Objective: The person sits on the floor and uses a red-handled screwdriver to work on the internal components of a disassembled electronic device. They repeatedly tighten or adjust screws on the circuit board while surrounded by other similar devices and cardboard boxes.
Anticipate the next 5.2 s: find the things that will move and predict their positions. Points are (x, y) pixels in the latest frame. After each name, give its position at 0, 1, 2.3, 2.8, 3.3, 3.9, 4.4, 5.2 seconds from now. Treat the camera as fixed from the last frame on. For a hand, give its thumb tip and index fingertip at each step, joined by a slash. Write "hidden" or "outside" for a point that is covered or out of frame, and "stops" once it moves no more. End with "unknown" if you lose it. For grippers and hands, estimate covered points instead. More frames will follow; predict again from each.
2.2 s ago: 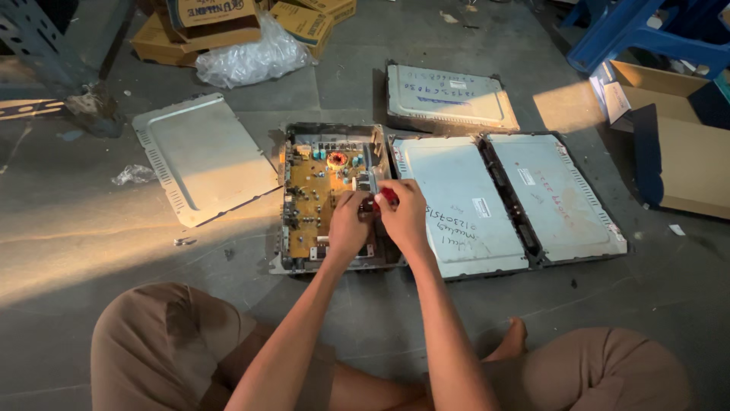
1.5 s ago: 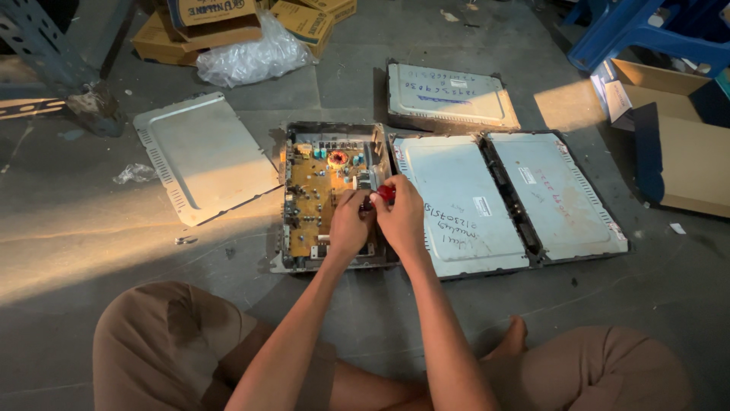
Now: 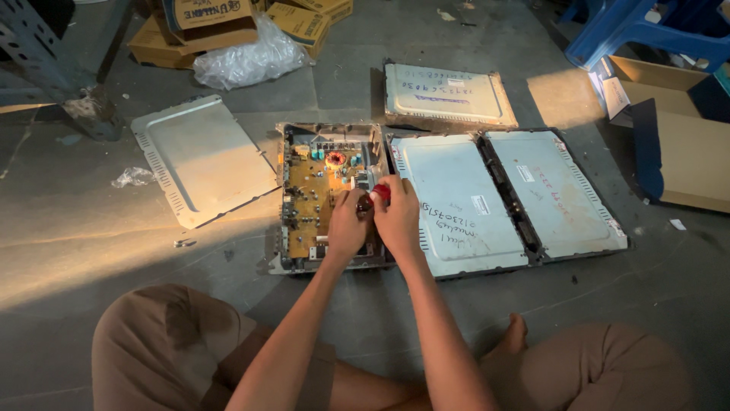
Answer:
red-handled screwdriver: (379, 194) (378, 192) (376, 191) (376, 192) (377, 190) (381, 194) (385, 195) (396, 197)
left hand: (372, 207)/(365, 194) (367, 207)/(364, 195) (369, 208)/(367, 192) (366, 213)/(365, 190) (368, 209)/(368, 195) (371, 211)/(367, 195) (370, 221)/(366, 198) (367, 217)/(371, 210)
right hand: (374, 195)/(381, 184) (371, 194)/(378, 182) (375, 195)/(374, 179) (377, 197)/(377, 179) (374, 196)/(375, 182) (375, 197)/(382, 183) (381, 199)/(379, 185) (397, 196)/(396, 184)

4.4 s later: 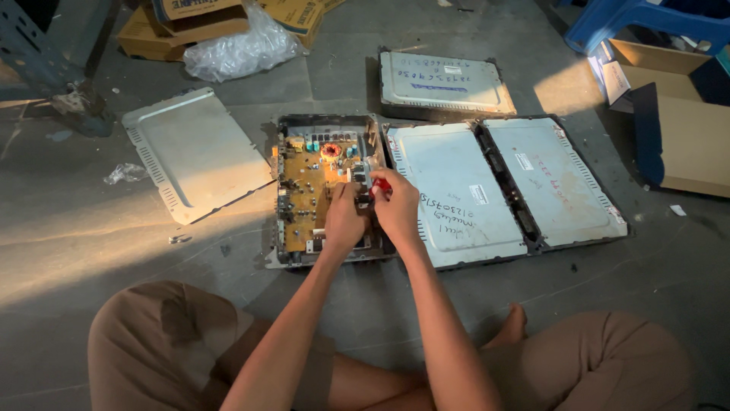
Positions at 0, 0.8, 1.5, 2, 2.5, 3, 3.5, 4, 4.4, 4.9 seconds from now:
right hand: (376, 190)/(374, 176) (392, 186)/(391, 174) (383, 190)/(381, 177) (377, 192)/(374, 178) (378, 196)/(373, 181) (377, 194)/(373, 179) (366, 195)/(369, 180) (362, 191)/(365, 175) (371, 191)/(366, 176) (373, 190)/(381, 176)

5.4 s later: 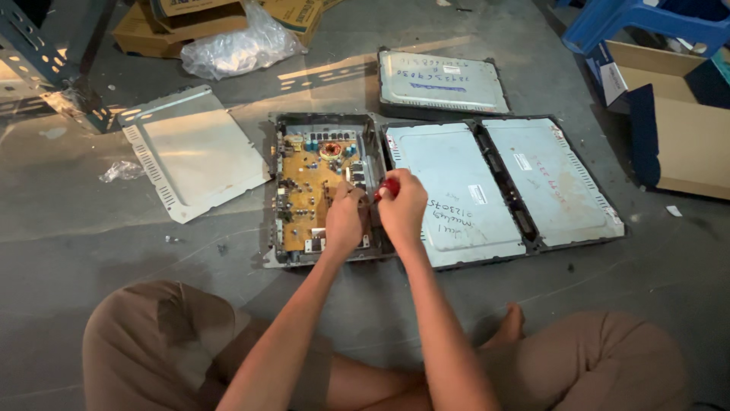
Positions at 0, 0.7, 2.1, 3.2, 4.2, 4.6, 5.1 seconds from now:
red-handled screwdriver: (387, 188) (390, 190) (392, 174) (370, 160) (367, 156) (365, 157) (370, 162)
left hand: (361, 205)/(364, 195) (223, 188)/(222, 191) (325, 213)/(312, 187) (324, 210)/(313, 186) (358, 166)/(356, 144) (359, 170)/(360, 148) (368, 173)/(364, 161)
right hand: (384, 189)/(390, 177) (386, 187)/(393, 177) (388, 175)/(399, 161) (364, 164)/(366, 145) (367, 159)/(370, 144) (363, 161)/(364, 145) (374, 159)/(373, 150)

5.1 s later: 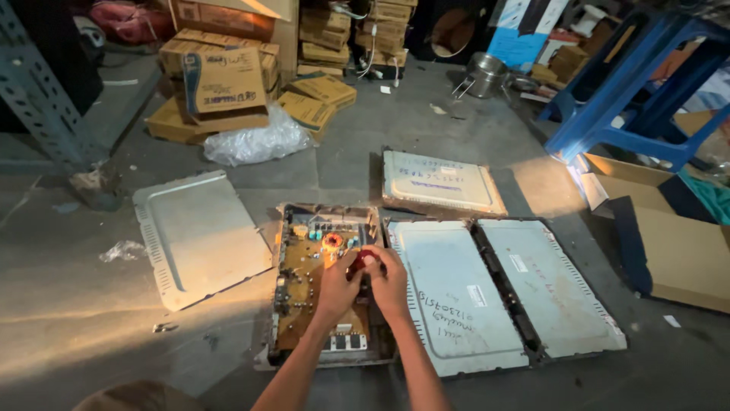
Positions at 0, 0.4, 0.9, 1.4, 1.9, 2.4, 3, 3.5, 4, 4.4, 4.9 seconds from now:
red-handled screwdriver: (364, 260) (370, 260) (374, 261) (380, 263) (381, 261) (369, 265) (364, 274) (361, 265) (366, 256) stops
left hand: (362, 269)/(359, 258) (362, 267)/(359, 252) (363, 271)/(359, 253) (360, 278)/(355, 256) (362, 276)/(359, 256) (359, 274)/(359, 260) (341, 287)/(341, 260) (338, 313)/(332, 281) (349, 282)/(345, 264) (350, 273)/(352, 257) (354, 276)/(357, 263)
right hand: (368, 258)/(367, 249) (362, 260)/(370, 248) (369, 264)/(373, 253) (369, 266)/(380, 255) (371, 263)/(382, 256) (362, 272)/(372, 256) (360, 284)/(365, 254) (357, 272)/(363, 252) (361, 261)/(367, 249) (366, 262)/(373, 249) (366, 261)/(368, 254)

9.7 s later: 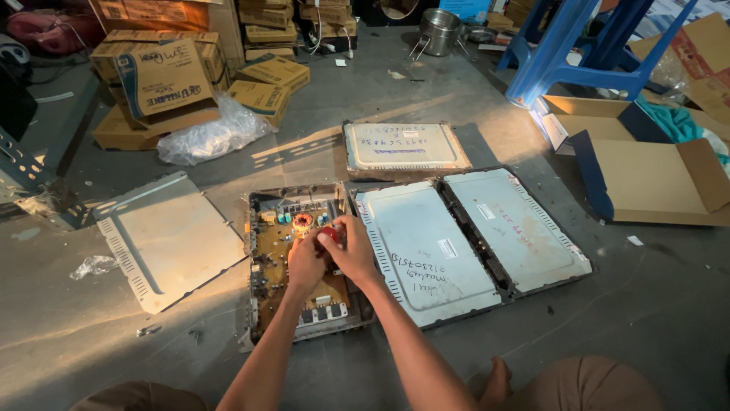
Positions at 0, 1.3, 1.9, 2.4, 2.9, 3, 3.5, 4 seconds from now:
right hand: (324, 237)/(336, 223) (331, 237)/(332, 223) (333, 235)/(336, 221) (321, 239)/(335, 224) (324, 240)/(334, 220) (321, 239)/(335, 227) (340, 235)/(337, 217) (338, 233)/(332, 218)

